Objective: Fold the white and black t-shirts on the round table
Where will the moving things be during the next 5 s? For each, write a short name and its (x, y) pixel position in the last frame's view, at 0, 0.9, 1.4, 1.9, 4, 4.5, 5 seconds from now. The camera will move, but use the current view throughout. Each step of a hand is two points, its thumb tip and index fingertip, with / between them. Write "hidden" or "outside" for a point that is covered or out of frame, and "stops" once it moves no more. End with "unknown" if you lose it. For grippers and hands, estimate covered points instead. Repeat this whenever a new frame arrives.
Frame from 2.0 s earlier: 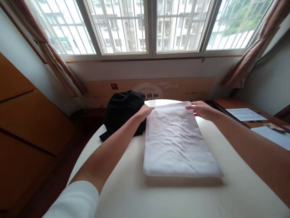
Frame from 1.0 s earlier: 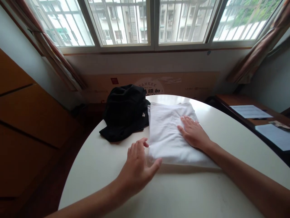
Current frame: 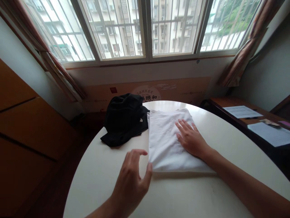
folded white t-shirt: (174, 139) (207, 136) (209, 130) (210, 131) (186, 111) stops
black t-shirt with pink lettering: (124, 114) (124, 114) (124, 114) (120, 113) (189, 169) (189, 166) (170, 160)
left hand: (149, 162)/(148, 157) (172, 138)/(168, 127) (173, 150)/(169, 136) (129, 112)/(125, 108) (158, 110)/(147, 120) (152, 157)/(151, 155) (121, 115)/(126, 118)
right hand: (177, 134)/(175, 124) (203, 140)/(196, 130) (183, 131)/(182, 123) (184, 130)/(183, 124) (204, 115)/(200, 115) (220, 110)/(210, 119) (205, 126)/(201, 109)

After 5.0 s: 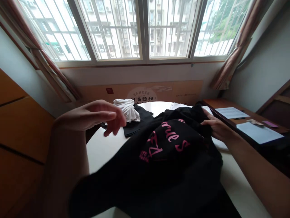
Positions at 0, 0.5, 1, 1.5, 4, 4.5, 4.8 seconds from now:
black t-shirt with pink lettering: (168, 157) (166, 162) (157, 154) (154, 151) hidden hidden (163, 165)
left hand: (124, 113)/(127, 117) (165, 124)/(165, 126) (127, 99)/(123, 104) (116, 99)/(113, 100) unknown
right hand: (199, 125)/(195, 110) (187, 133)/(179, 125) (197, 121)/(192, 125) unknown

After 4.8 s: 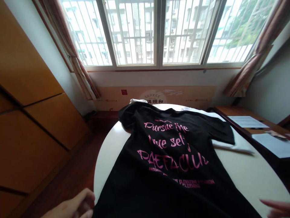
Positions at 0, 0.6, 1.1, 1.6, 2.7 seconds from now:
black t-shirt with pink lettering: (170, 159) (168, 157) (167, 152) stops

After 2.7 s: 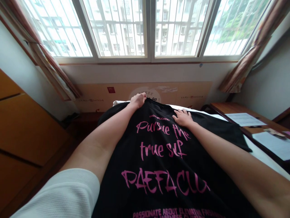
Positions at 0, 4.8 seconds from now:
left hand: (146, 99)/(146, 98) (117, 112)/(115, 106)

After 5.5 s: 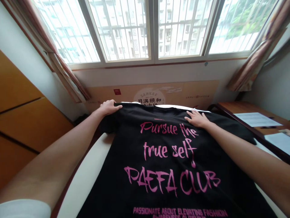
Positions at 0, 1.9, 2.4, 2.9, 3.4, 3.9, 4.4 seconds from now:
black t-shirt with pink lettering: (170, 168) (173, 175) (173, 175) (173, 175) (173, 175) (173, 175) hidden
right hand: (185, 116)/(188, 111) (192, 117)/(194, 113) (181, 131)/(182, 123) stops

